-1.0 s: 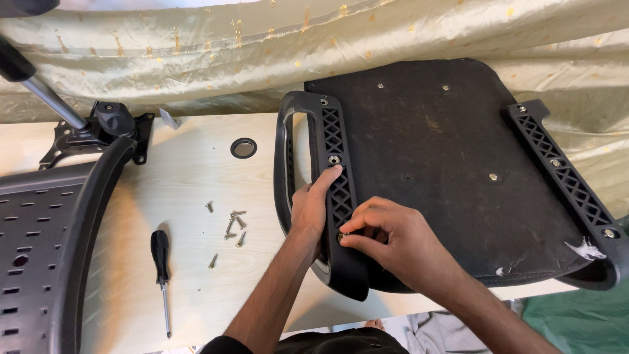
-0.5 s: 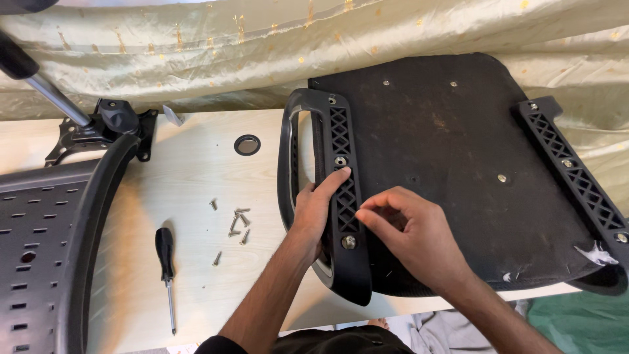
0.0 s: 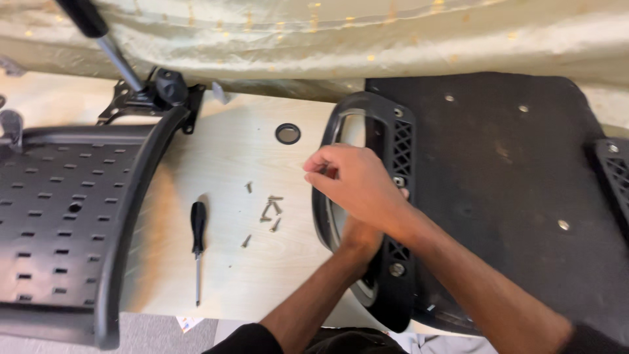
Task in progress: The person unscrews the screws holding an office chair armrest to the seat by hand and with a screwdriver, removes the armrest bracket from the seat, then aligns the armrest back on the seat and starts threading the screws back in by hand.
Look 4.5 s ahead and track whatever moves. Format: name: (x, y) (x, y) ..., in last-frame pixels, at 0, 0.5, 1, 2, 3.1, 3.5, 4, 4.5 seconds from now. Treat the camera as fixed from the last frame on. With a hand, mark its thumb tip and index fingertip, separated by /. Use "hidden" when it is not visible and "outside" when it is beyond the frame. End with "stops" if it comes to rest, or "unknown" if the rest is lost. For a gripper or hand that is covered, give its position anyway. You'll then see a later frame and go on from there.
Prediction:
silver screw: (276, 199) (274, 195) (263, 187) (442, 160) (410, 168) (408, 168) (406, 167) (402, 166)
black plastic armrest with lattice bracket: (378, 208) (398, 196) (395, 198) (381, 194) (384, 194) (382, 195) (382, 195) (376, 195)
left hand: (395, 192)/(396, 186) (423, 250)/(408, 251) (425, 253)/(406, 248) (407, 180)/(404, 189) (415, 188)/(397, 198) (413, 187)/(394, 198) (411, 186)/(401, 204) (404, 190)/(392, 205)
right hand: (313, 179)/(313, 172) (278, 200)/(272, 192) (262, 192)/(263, 189) (449, 159)/(442, 148) (413, 172)/(409, 162) (410, 175)/(409, 166) (408, 172)/(404, 168) (403, 172)/(404, 169)

